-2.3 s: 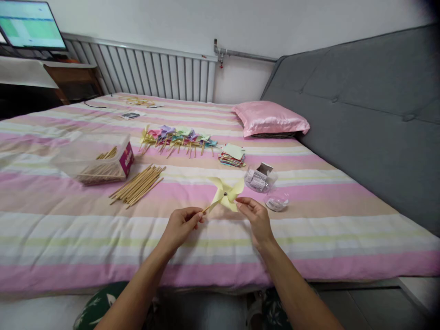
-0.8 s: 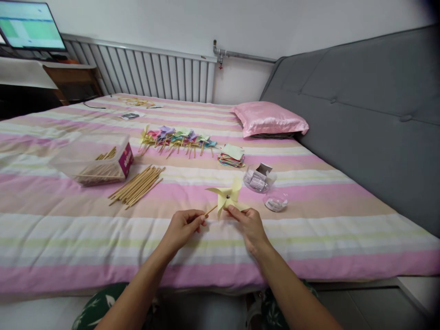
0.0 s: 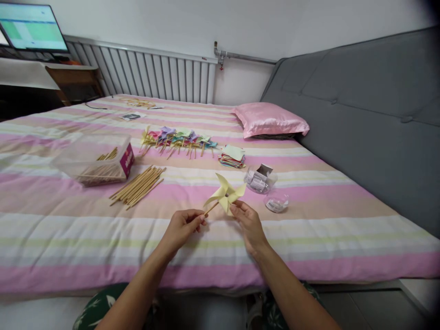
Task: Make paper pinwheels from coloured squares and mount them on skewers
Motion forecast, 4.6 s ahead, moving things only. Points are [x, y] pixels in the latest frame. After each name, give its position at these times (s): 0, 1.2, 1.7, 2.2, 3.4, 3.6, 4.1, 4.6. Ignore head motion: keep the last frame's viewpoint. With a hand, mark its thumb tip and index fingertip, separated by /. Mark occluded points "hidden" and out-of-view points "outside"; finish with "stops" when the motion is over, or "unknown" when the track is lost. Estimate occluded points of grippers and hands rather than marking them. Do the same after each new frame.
pale yellow paper pinwheel on a skewer: [225, 195] [233, 204] [231, 202] [230, 200] [230, 199] [233, 202] stops
left hand: [208, 216]/[209, 217] [211, 225]/[214, 227] [211, 222]/[212, 225] [210, 221]/[211, 223] [211, 220]/[212, 222] [213, 223]/[214, 226] stops
right hand: [231, 206]/[230, 200] [235, 204]/[236, 204] [243, 199]/[239, 196] [248, 199]/[251, 209] [236, 204]/[234, 201] [235, 204]/[235, 202] stops

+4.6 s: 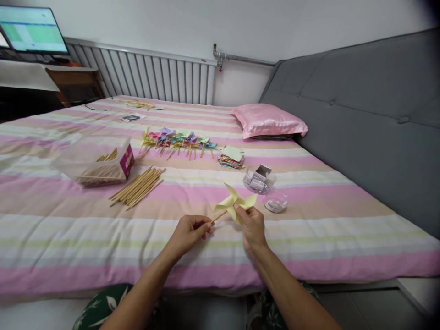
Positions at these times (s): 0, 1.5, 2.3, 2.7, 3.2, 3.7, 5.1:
pale yellow paper pinwheel on a skewer: [234, 204] [226, 189] [227, 186] [226, 186] [225, 185] [223, 185] [219, 186]
left hand: [214, 225]/[216, 229] [221, 227]/[217, 227] [223, 228]/[223, 228] [222, 228]/[222, 229] [222, 227]/[221, 229] [222, 227]/[221, 233] [219, 230]/[215, 232]
right hand: [234, 204]/[235, 205] [214, 219]/[215, 223] [223, 211]/[225, 216] [229, 208]/[229, 213] [226, 211]/[226, 208] [212, 221]/[212, 221] [213, 221]/[212, 223]

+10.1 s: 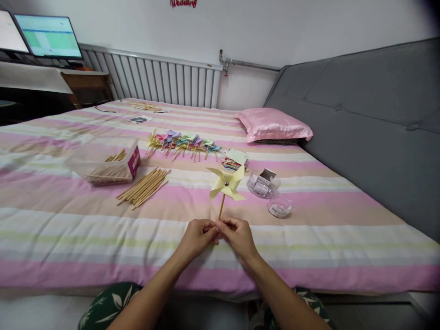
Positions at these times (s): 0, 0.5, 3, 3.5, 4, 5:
pale yellow paper pinwheel on a skewer: [226, 183] [239, 182] hidden [205, 143] stops
left hand: [221, 228]/[222, 234] [219, 228]/[220, 227] [199, 237]/[201, 222] [195, 236]/[199, 222] [195, 230]/[198, 219] [194, 227]/[198, 218]
right hand: [217, 223]/[215, 224] [223, 215]/[223, 219] unknown

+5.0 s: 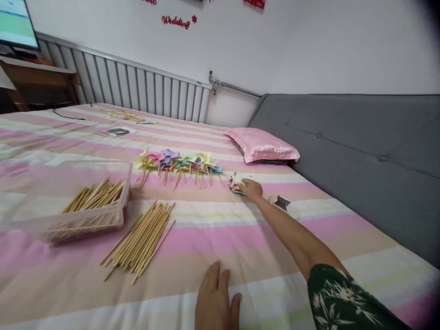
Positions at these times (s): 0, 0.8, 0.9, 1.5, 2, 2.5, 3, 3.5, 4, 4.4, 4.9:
pale green paper square: [242, 178] [243, 178] [243, 178] [244, 178] [246, 179] [260, 170] [271, 278] [293, 286] [274, 271] [274, 271] [279, 273]
left hand: [229, 291]/[229, 273] [229, 291]/[228, 272] [229, 292]/[228, 273] [229, 292]/[228, 272] [229, 292]/[228, 272] [231, 294]/[229, 271] [232, 294]/[230, 282] [260, 273]/[254, 247] [259, 276]/[251, 249] [262, 281]/[238, 248] [258, 279]/[243, 250]
right hand: [238, 184]/[242, 180] [240, 184]/[241, 181] [240, 185]/[242, 181] [241, 184]/[240, 183] [248, 182]/[245, 184] [265, 172]/[263, 168] [261, 281]/[253, 271] [274, 258]/[266, 233] [256, 269]/[250, 241] [263, 262]/[264, 239] [271, 263]/[271, 240]

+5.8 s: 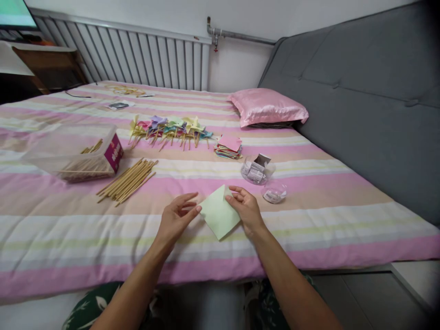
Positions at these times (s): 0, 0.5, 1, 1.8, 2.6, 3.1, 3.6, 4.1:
pale green paper square: [221, 212] [208, 213] [200, 212] [205, 211] [204, 212] [205, 212] [203, 205] [202, 200]
left hand: [202, 207]/[198, 194] [202, 210]/[201, 213] [190, 204]/[184, 191] [204, 216]/[197, 200] [198, 207]/[187, 191] [206, 212]/[205, 207] [201, 208]/[200, 203] [199, 204]/[197, 199]
right hand: [228, 196]/[229, 189] [223, 198]/[226, 185] [208, 214]/[207, 195] [207, 217]/[213, 197] [214, 209]/[220, 195] [215, 208]/[219, 194] [218, 203]/[222, 191] [219, 200]/[219, 194]

